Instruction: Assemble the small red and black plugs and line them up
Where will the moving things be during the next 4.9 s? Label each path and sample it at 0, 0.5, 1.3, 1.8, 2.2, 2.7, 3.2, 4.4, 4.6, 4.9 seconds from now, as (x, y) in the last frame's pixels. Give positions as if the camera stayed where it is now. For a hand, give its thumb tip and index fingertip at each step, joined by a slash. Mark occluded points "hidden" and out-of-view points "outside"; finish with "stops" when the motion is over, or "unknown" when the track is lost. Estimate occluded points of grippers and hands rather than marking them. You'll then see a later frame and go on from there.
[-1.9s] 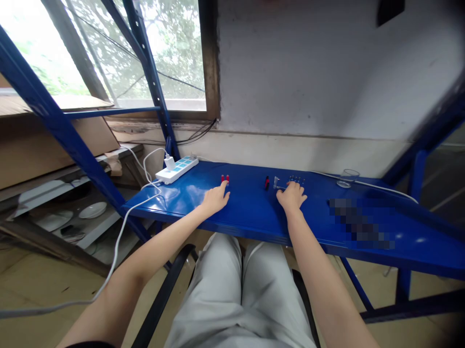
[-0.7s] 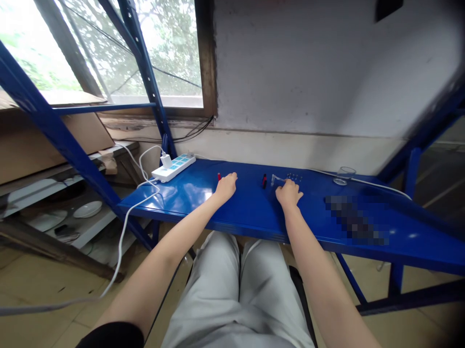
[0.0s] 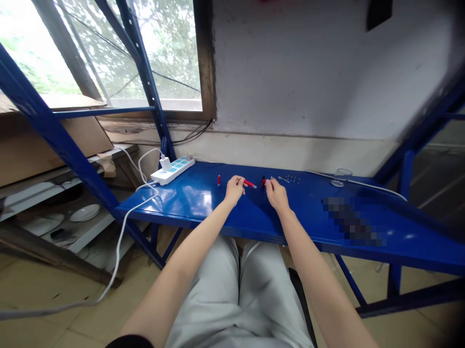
red plug: (248, 184) (248, 185) (247, 185) (259, 185) (263, 187) stops
red plug: (219, 180) (219, 180) (219, 180) (219, 180) (219, 180) (219, 180) (219, 180) (218, 180) (228, 181) (245, 187)
left hand: (242, 179)/(244, 181) (245, 180)/(245, 182) (244, 179)/(243, 183) (261, 188)/(259, 188) (265, 191)/(263, 192) (265, 193)/(260, 191) (222, 168)/(222, 163) (219, 179)/(220, 179) (226, 177)/(228, 179) (244, 185)/(245, 185)
right hand: (268, 182)/(266, 185) (256, 186)/(255, 193) (253, 189)/(251, 187) (272, 192)/(272, 192) (271, 192)/(272, 193) (271, 193)/(272, 193) (271, 192)/(275, 190) (283, 186)/(284, 183) (279, 183)/(276, 179) (255, 187)/(253, 189)

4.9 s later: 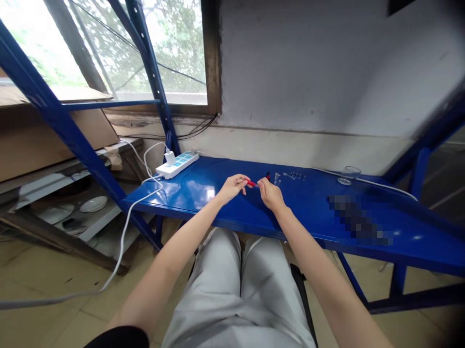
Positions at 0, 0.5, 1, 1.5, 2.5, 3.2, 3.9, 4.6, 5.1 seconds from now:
red plug: (250, 183) (247, 182) (250, 182) (264, 187) (265, 186) (265, 189) (268, 185) stops
left hand: (249, 180)/(250, 180) (245, 180)/(246, 180) (250, 180)/(248, 179) (269, 189)/(266, 189) (268, 190)/(266, 184) (262, 189)/(265, 187) (263, 184)/(265, 183) (270, 187)/(274, 182) (268, 184)/(267, 183)
right hand: (259, 183)/(257, 185) (253, 186)/(252, 188) (255, 187)/(256, 188) (280, 193)/(280, 193) (273, 192)/(277, 194) (275, 193)/(277, 195) (272, 193)/(275, 196) (272, 192)/(273, 195) (269, 189)/(270, 188)

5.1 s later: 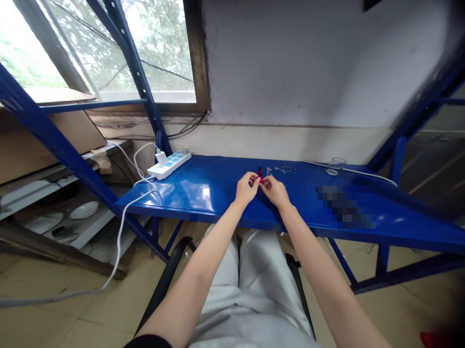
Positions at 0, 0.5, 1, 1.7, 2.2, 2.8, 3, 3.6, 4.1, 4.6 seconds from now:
red plug: (260, 180) (258, 177) (254, 177) (215, 171) stops
left hand: (259, 179)/(258, 178) (261, 181)/(260, 181) (258, 179)/(256, 179) (218, 178)/(217, 177) (218, 178)/(218, 177) (220, 182)/(216, 178) (219, 180)/(213, 172) (256, 183)/(263, 171) (257, 184)/(262, 178) (254, 180)/(254, 181)
right hand: (261, 184)/(262, 182) (262, 183)/(260, 179) (261, 185)/(260, 174) (263, 184)/(260, 176) (263, 184)/(260, 177) (271, 182)/(270, 178) (279, 179)/(279, 175) (272, 185)/(274, 183) (269, 184)/(272, 184) (268, 184)/(270, 185)

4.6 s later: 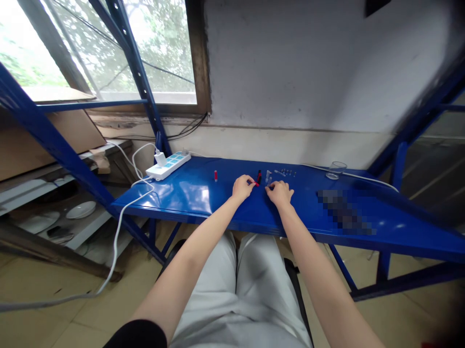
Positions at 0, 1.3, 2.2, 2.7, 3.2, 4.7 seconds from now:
red plug: (256, 184) (260, 179) (258, 182) (256, 178) (222, 174) (220, 175)
left hand: (254, 183)/(254, 183) (256, 185)/(259, 173) (255, 182)/(256, 175) (252, 173)/(253, 172) (222, 170)/(223, 169) (260, 183)/(263, 168)
right hand: (268, 187)/(270, 188) (264, 188)/(265, 190) (261, 187)/(263, 189) (261, 187)/(261, 184) (262, 188)/(260, 186) (277, 184)/(275, 182)

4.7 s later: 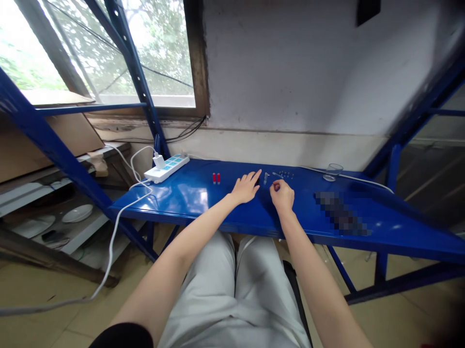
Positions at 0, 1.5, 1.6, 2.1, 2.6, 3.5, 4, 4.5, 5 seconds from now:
left hand: (258, 185)/(261, 170) (243, 177)/(241, 180) (242, 178)/(241, 180) (243, 180)/(241, 179) (242, 178)/(240, 179) (243, 181)/(242, 180) (243, 179)/(242, 179) (244, 177)/(243, 179) (251, 181)/(248, 183)
right hand: (275, 186)/(273, 184) (273, 177)/(275, 177) (273, 176)/(275, 176) (256, 179)/(257, 178) (261, 178)/(260, 179) (262, 179)/(262, 181) (262, 180)/(262, 181) (260, 180)/(260, 182) (259, 181)/(258, 188)

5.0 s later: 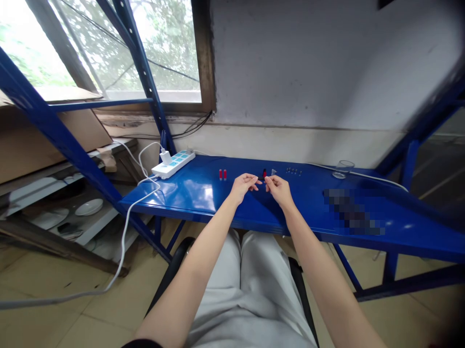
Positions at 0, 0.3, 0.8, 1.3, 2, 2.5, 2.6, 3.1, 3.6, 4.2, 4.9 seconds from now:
black plug: (259, 181) (260, 178) (234, 173) stops
red plug: (264, 175) (264, 175) (264, 175) (264, 175) (264, 175) (264, 175) (264, 175) (264, 175) (264, 175) (257, 179) (254, 176)
left hand: (258, 177)/(256, 179) (259, 176)/(257, 175) (234, 169)/(235, 167) (227, 172)/(230, 172) (228, 172)/(232, 172) (229, 174)/(232, 171) (232, 175)/(234, 169) (262, 182)/(266, 169) (264, 178)/(264, 177) (254, 178)/(254, 180) (251, 177)/(251, 179)
right hand: (267, 177)/(266, 184) (266, 178)/(265, 183) (262, 181)/(261, 184) (263, 181)/(261, 183) (265, 180)/(263, 182) (274, 179)/(273, 179) (282, 179)/(280, 176) (277, 185)/(279, 181) (273, 182)/(274, 181) (271, 180)/(272, 179) (265, 182)/(265, 184)

